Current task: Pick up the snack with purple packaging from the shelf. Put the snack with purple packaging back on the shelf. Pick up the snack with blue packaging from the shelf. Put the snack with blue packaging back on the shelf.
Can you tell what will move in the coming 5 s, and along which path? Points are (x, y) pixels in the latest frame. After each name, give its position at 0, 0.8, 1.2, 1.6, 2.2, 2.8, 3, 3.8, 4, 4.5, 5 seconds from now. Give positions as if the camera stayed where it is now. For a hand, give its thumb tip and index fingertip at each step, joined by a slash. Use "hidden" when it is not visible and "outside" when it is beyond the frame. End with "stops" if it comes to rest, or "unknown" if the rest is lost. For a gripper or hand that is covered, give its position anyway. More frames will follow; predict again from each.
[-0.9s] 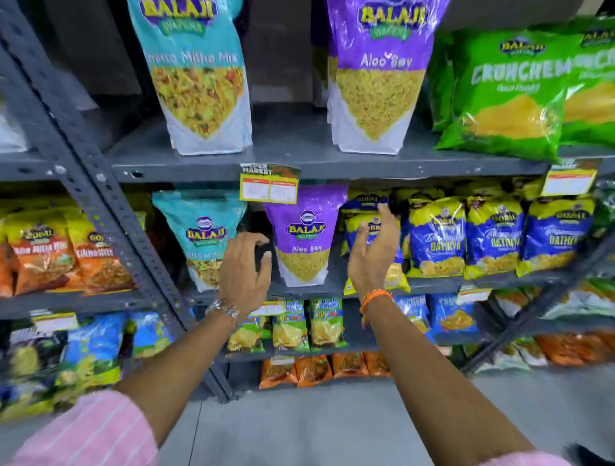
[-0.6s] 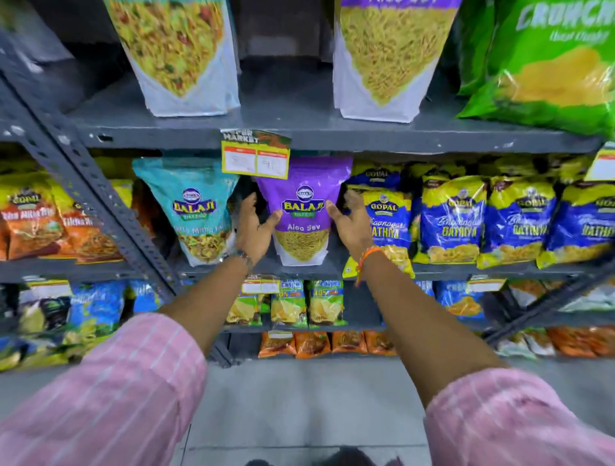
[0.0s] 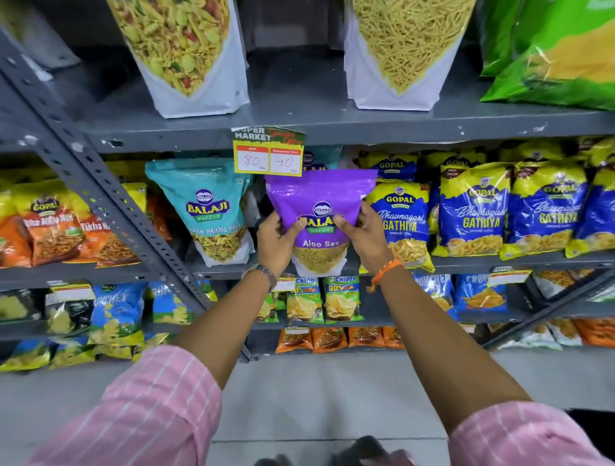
purple Balaji Aloo Sev pouch: (320, 226) (323, 153) outside outside outside stops
teal-blue Balaji Khatta Mitha Mix pouch: (183, 37) (183, 37) (183, 37) (183, 37) (183, 37) (178, 0) (162, 3) (231, 164) (273, 240) (310, 229) (312, 209)
left hand: (303, 222)/(297, 213) (280, 112)/(272, 108) outside outside outside (139, 48)/(116, 28) (119, 54)/(88, 33) (185, 241)/(169, 197) (249, 291)/(232, 252) (293, 269)/(285, 245) (300, 241)/(289, 219)
right hand: (335, 220)/(340, 208) (359, 107)/(359, 81) outside outside (190, 45)/(202, 3) (182, 65)/(228, 36) (140, 41)/(190, 45) (239, 226)/(248, 183) (283, 280)/(289, 244) (319, 267)/(325, 245) (320, 241)/(330, 220)

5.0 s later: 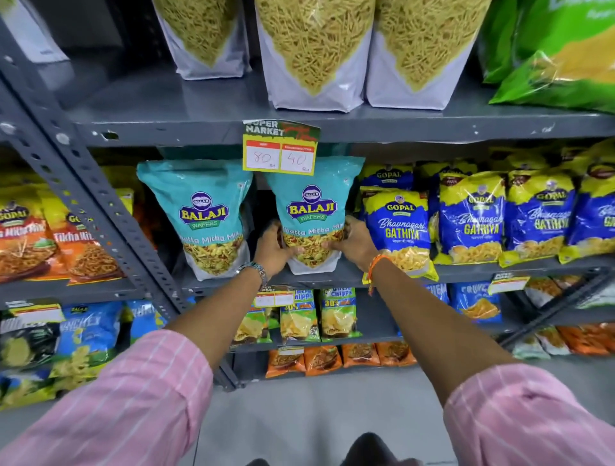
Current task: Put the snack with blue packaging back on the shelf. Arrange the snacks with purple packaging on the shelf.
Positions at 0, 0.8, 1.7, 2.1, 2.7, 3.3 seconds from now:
purple Balaji Aloo Sev pouch: (315, 34) (315, 34) (315, 43) (224, 35) (219, 39) (219, 32)
left hand: (302, 250)/(288, 227) (293, 216)/(288, 189) (299, 42)/outside (189, 45)/(158, 4) (169, 62)/outside (169, 58)/outside
right hand: (323, 249)/(332, 228) (394, 147)/(412, 141) (327, 46)/outside (213, 33)/outside (193, 45)/(223, 20) (188, 42)/(225, 21)

